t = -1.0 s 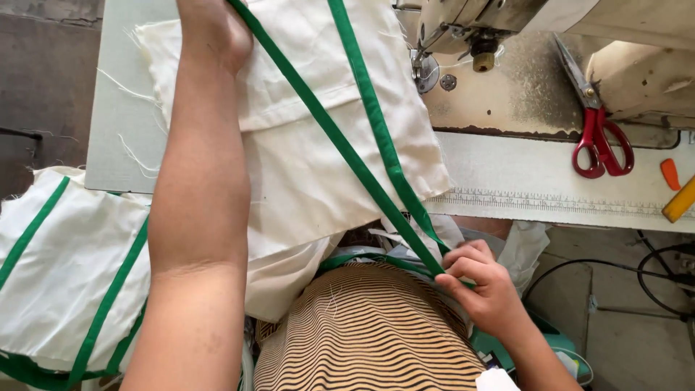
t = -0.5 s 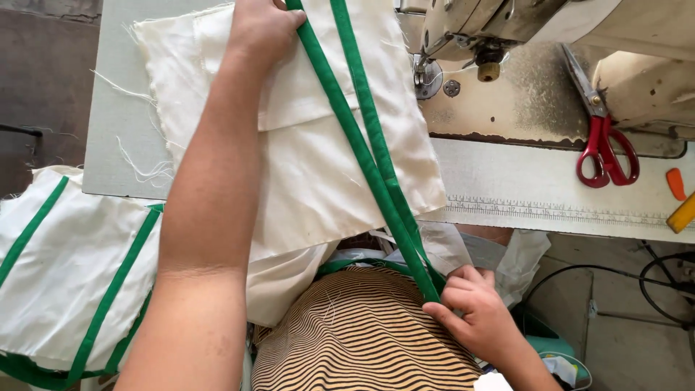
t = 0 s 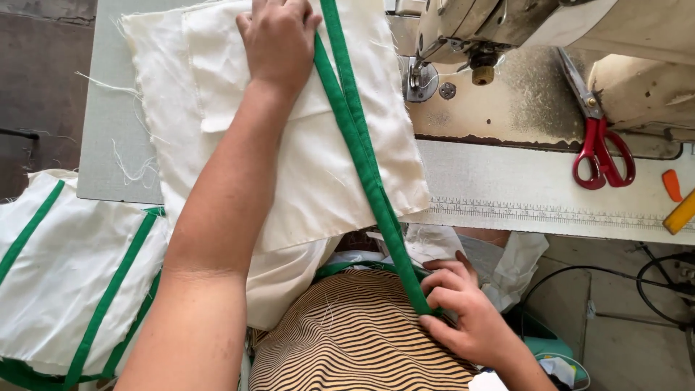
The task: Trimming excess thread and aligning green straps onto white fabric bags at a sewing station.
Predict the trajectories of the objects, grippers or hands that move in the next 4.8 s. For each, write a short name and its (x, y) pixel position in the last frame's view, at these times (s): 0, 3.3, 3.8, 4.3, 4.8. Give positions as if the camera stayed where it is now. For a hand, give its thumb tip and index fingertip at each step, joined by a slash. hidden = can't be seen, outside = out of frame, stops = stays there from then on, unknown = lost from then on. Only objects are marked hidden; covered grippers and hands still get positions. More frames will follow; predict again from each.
green fabric strap loop: (359, 147) (338, 118) (333, 119) (336, 123) (339, 126)
white fabric bag panel with pocket: (277, 119) (254, 92) (256, 95) stops
left hand: (315, 18)/(308, 19) (321, 40)/outside unknown
right hand: (421, 314)/(435, 316) (342, 192)/(345, 160) (342, 196)/(344, 176) (341, 195)/(338, 182) (391, 203)/(392, 174)

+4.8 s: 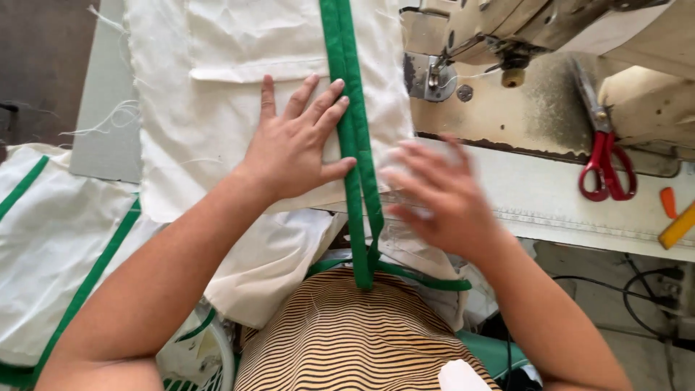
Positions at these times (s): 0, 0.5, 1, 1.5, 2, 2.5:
orange tailor's chalk: (668, 202) (678, 196) (418, 145) (346, 146) (342, 148) (665, 197)
left hand: (357, 161)/(347, 98) (360, 166)/(346, 99) (365, 172)/(347, 98) stops
right hand: (402, 201)/(405, 172) (670, 207)/(661, 194) (425, 156)/(425, 144) (357, 151)/(351, 148) (353, 151)/(350, 152) (670, 191)/(668, 193)

